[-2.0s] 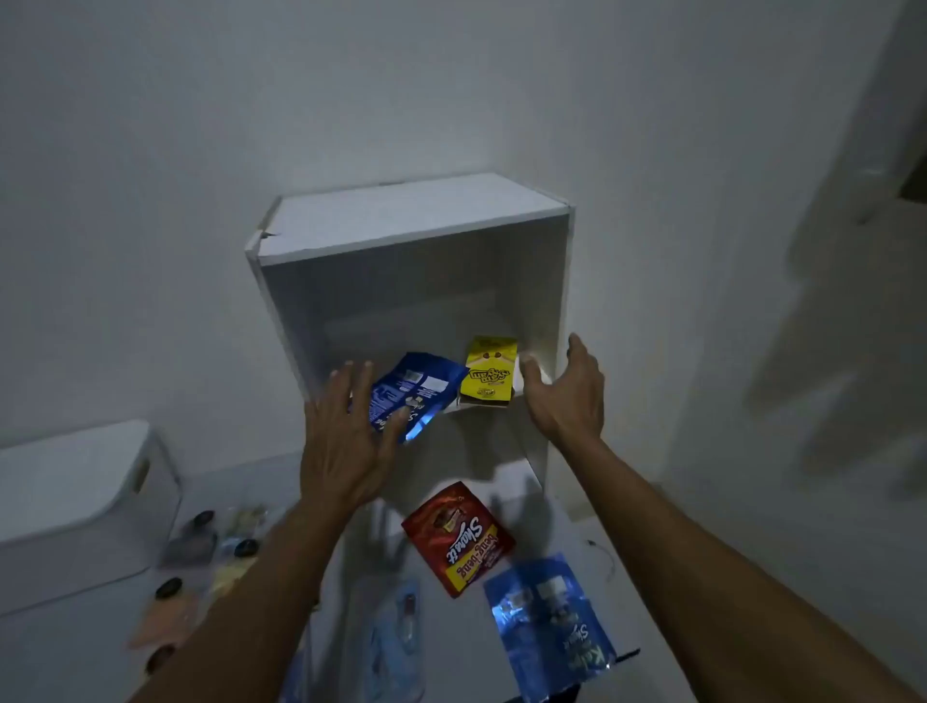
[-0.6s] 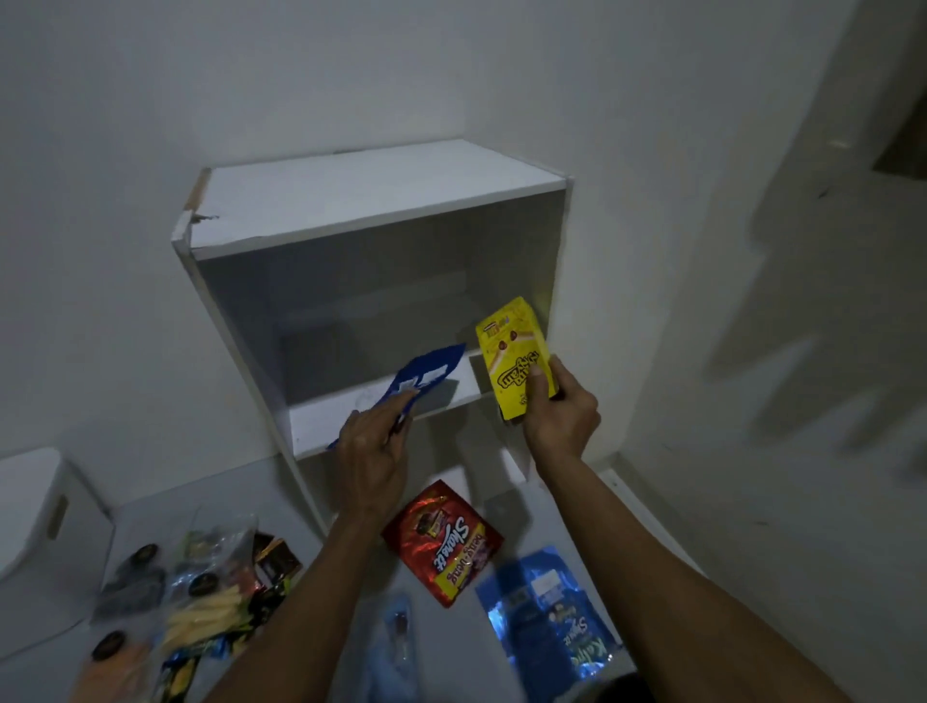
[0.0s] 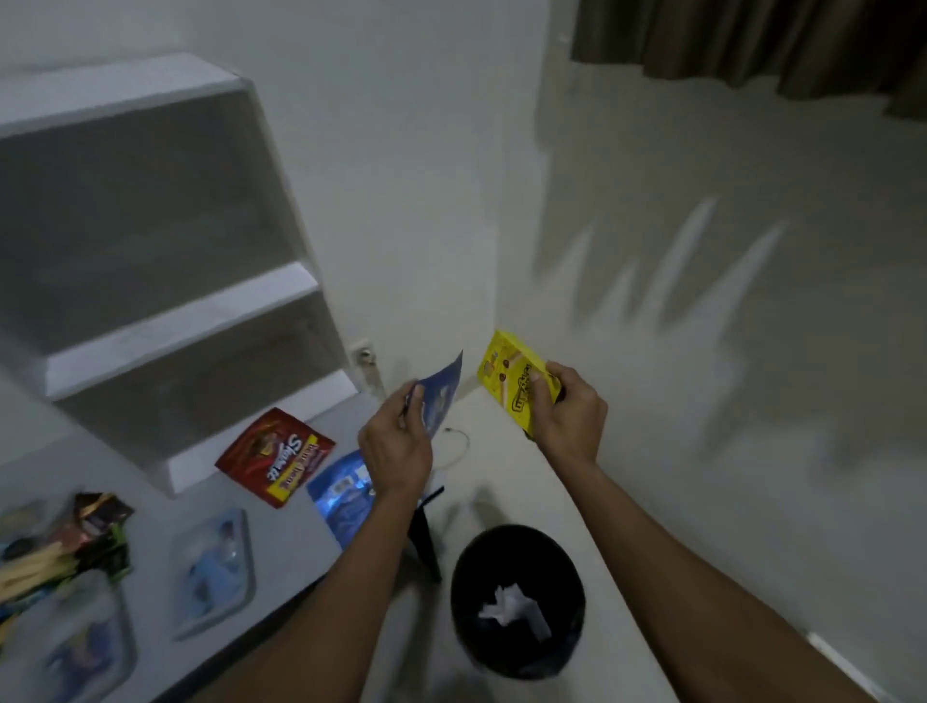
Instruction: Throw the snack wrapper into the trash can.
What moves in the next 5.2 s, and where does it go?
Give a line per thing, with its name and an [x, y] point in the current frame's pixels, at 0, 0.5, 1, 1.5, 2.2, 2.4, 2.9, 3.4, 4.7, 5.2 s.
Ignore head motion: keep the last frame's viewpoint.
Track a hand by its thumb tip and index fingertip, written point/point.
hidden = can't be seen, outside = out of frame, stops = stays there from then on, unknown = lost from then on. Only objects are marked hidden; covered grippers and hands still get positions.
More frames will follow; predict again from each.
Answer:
blue snack pouch: [439, 394] [502, 538] [509, 604] stops
yellow snack box: [516, 378] [544, 549] [547, 606] stops
red Share It snack pouch: [275, 457] [275, 457] [275, 457] [275, 457] [275, 457] [275, 457] [273, 453] [288, 463] [314, 444] [294, 428]
blue Kalpa snack pouch: [345, 496] [345, 496] [345, 496] [345, 496] [345, 496] [363, 495] [383, 508] [397, 517] [408, 527] [413, 480]
left hand: [414, 388]/[416, 383] [500, 501]/[507, 515] [508, 521]/[488, 527] [448, 475]/[427, 474] [240, 538]/[221, 533] [247, 511]/[224, 507] [249, 443]/[220, 464] [253, 456]/[214, 477] [276, 447]/[254, 466] [264, 415]/[263, 424]
right hand: [539, 374]/[543, 368] [566, 527]/[566, 518] [571, 539]/[583, 533] [539, 461]/[549, 446] [368, 502]/[393, 484] [373, 503]/[404, 485] [378, 486]/[418, 474] [372, 491]/[414, 487] [362, 487]/[392, 482] [376, 445]/[377, 453]

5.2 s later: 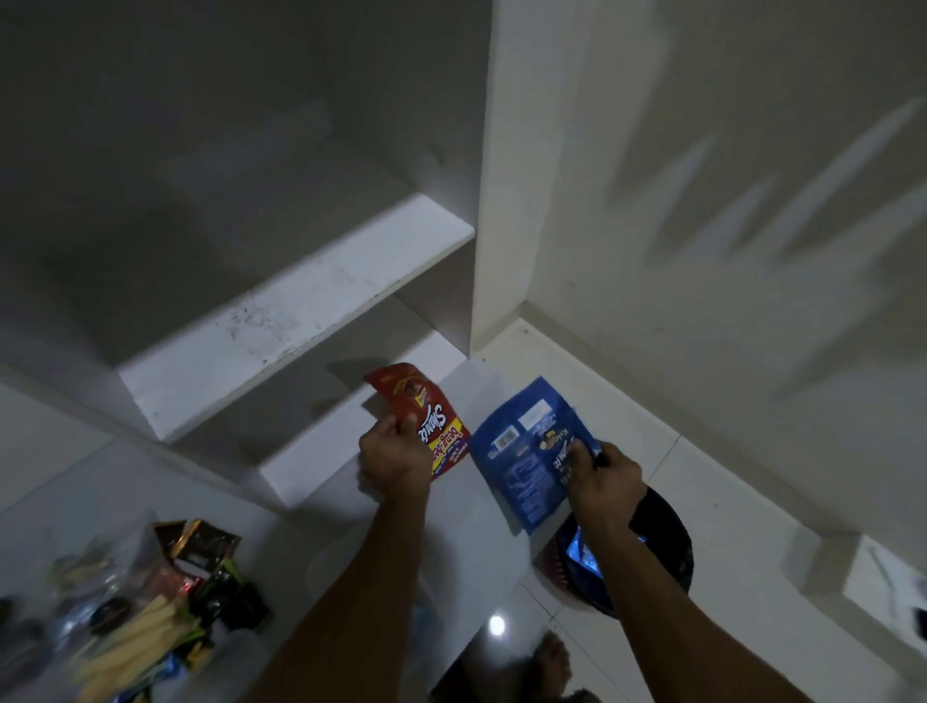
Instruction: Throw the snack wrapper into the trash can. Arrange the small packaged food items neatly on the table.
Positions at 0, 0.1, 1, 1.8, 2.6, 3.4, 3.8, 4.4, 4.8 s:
red Share It snack pouch: [424, 416] [438, 403] [670, 545] hidden hidden hidden hidden hidden hidden
blue Kalpa snack pouch: [532, 451] [565, 438] [693, 581] [607, 557] [607, 557] hidden hidden hidden hidden
clear bag of short yellow snack sticks: [123, 638] [123, 638] [123, 638] [123, 638] [123, 638] [123, 638] [123, 638] [154, 619] [125, 625]
left hand: [413, 410]/[406, 420] [432, 404]/[426, 411] [682, 534]/[672, 547] [677, 521]/[659, 536] [603, 594]/[572, 582] outside outside [46, 603]/[30, 601] outside
right hand: [584, 440]/[580, 448] [616, 431]/[609, 448] [822, 562]/[816, 587] [780, 544]/[775, 550] [694, 526]/[689, 513] outside [86, 689]/[97, 672] [117, 543]/[143, 497] [112, 538]/[120, 538]

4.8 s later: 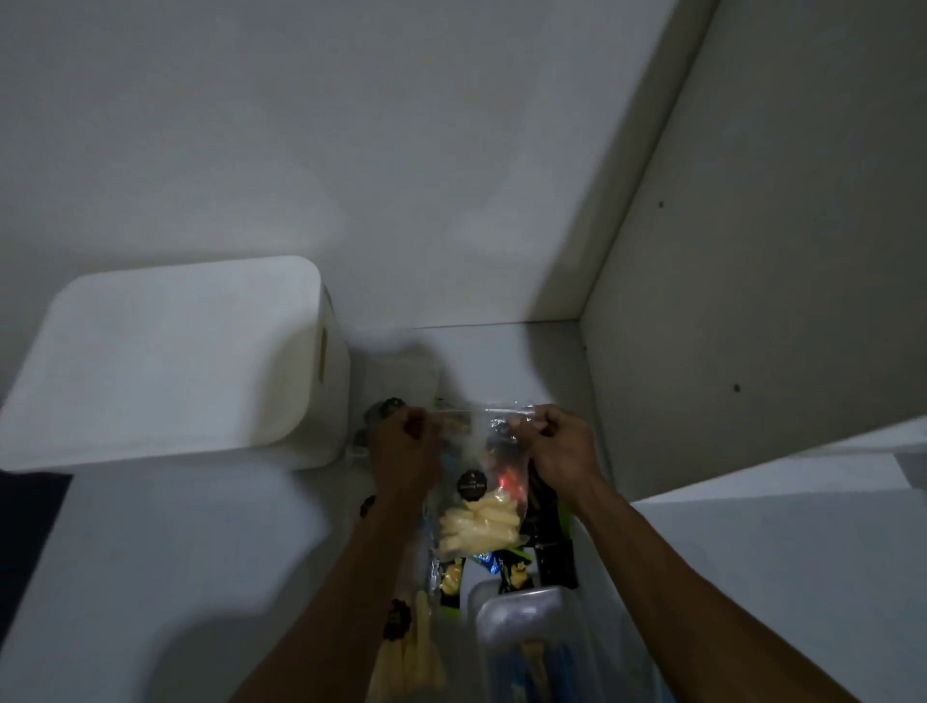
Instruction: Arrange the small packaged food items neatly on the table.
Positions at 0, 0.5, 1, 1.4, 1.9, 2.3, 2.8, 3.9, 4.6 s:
clear bag of short yellow snack sticks: [477, 500] [438, 523] [361, 594] [372, 573] [370, 558] [343, 590] [317, 561] [313, 509] [321, 510]
left hand: [434, 419]/[441, 426] [369, 430]/[378, 428] [278, 452]/[286, 474] [286, 431]/[294, 453] [254, 400]/[278, 397] [246, 405]/[253, 421] [204, 391]/[207, 399] [200, 381]/[203, 389] [191, 377]/[195, 378]
right hand: [512, 429]/[520, 435] [484, 436]/[495, 427] [335, 466]/[363, 457] [316, 428]/[344, 438] [336, 407]/[354, 421] [328, 419]/[361, 436] [330, 414]/[356, 423] [387, 391]/[420, 388] [419, 374]/[434, 380]

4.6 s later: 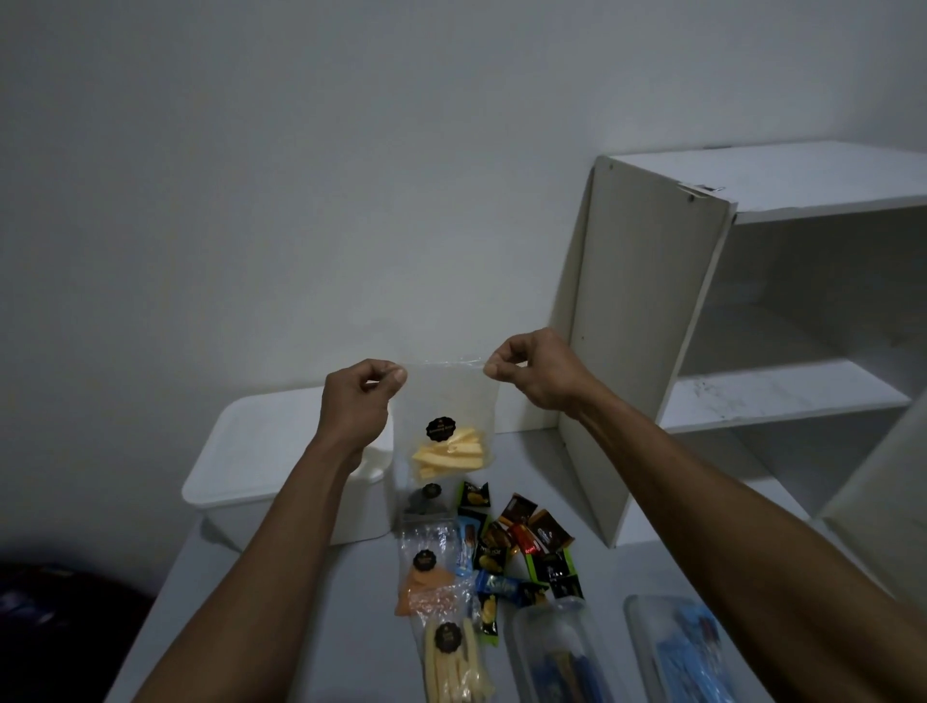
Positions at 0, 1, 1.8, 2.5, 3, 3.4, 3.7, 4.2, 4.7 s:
clear bag of short yellow snack sticks: [445, 435] [439, 449] [435, 456] [450, 474] [494, 457] [510, 431] [510, 431] [508, 424] [511, 422]
clear bag of dark snacks: [429, 499] [429, 499] [429, 499] [429, 499] [429, 499] [429, 499] [429, 499] [429, 499] [443, 487]
left hand: [403, 372]/[405, 372] [419, 363]/[404, 365] [436, 397]/[431, 406] [425, 390]/[425, 390] [464, 399]/[457, 398] [487, 387]/[480, 390] [491, 391]/[487, 390] [484, 387]/[483, 392] [435, 455]/[409, 453]
right hand: [487, 366]/[491, 372] [451, 372]/[467, 387] [448, 406]/[447, 415] [484, 393]/[490, 401] [530, 397]/[532, 405] [540, 379]/[541, 388] [538, 389]/[538, 392] [538, 391]/[546, 387] [475, 449]/[479, 448]

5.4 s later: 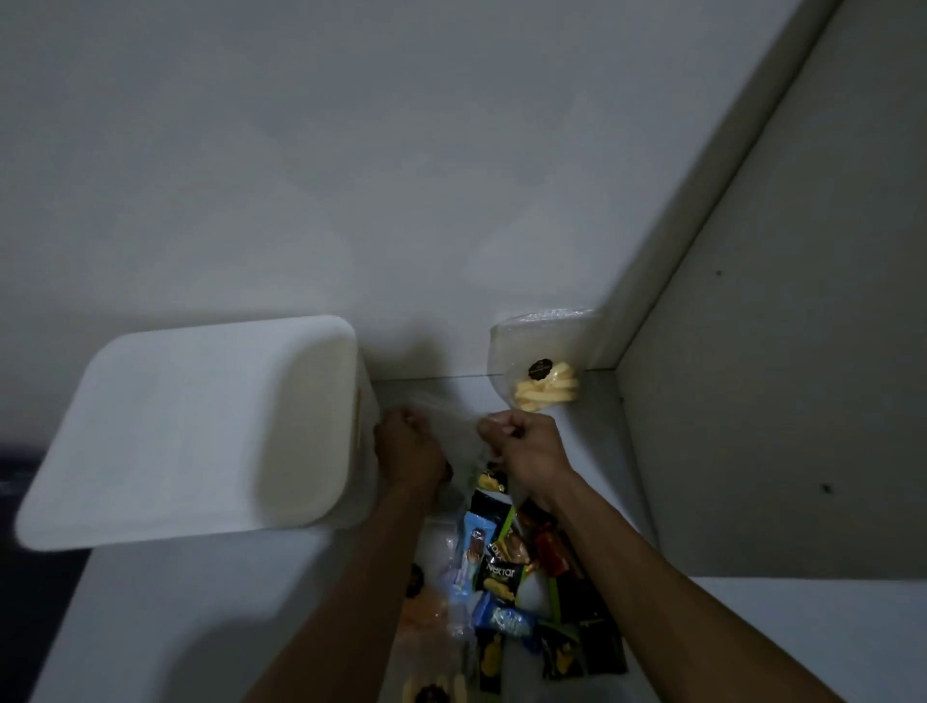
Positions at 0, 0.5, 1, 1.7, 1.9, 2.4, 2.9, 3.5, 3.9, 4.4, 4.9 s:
clear bag of dark snacks: [449, 457] [460, 626] outside hidden hidden hidden hidden hidden hidden hidden outside
left hand: [414, 416]/[418, 419] [399, 444]/[412, 458] [353, 620]/[376, 639] [388, 596]/[417, 672] [355, 598]/[383, 636] [265, 558]/[308, 587] [234, 529]/[273, 558] [183, 516]/[222, 545] [183, 504]/[206, 536] [260, 550]/[283, 582] [338, 547]/[337, 623]
right hand: [478, 427]/[482, 427] [526, 451]/[530, 459] [584, 623]/[581, 585] [466, 590]/[498, 553] [404, 594]/[441, 593] [364, 551]/[391, 567] [411, 553]/[453, 531] [439, 554]/[473, 539] [444, 553]/[493, 537] [355, 629]/[405, 629] [393, 577]/[402, 622]

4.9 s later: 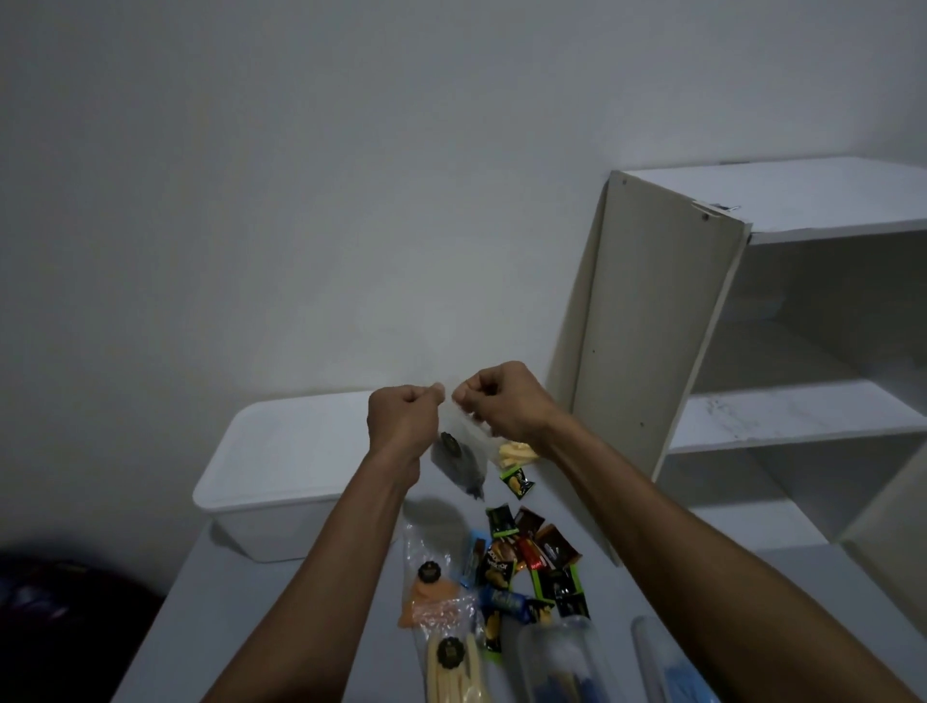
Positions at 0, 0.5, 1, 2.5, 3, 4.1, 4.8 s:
clear bag of dark snacks: [459, 449] [446, 476] [452, 471] [465, 428] [460, 431] stops
left hand: [440, 383]/[442, 400] [444, 405]/[441, 420] [431, 398]/[429, 403] [439, 404]/[438, 408] [436, 407]/[432, 411] [413, 553]/[406, 561] [405, 540]/[407, 557]
right hand: [459, 389]/[461, 406] [458, 413]/[457, 431] [465, 414]/[471, 434] [489, 402]/[490, 413] [478, 401]/[480, 410] [468, 547]/[469, 540] [449, 520]/[450, 516]

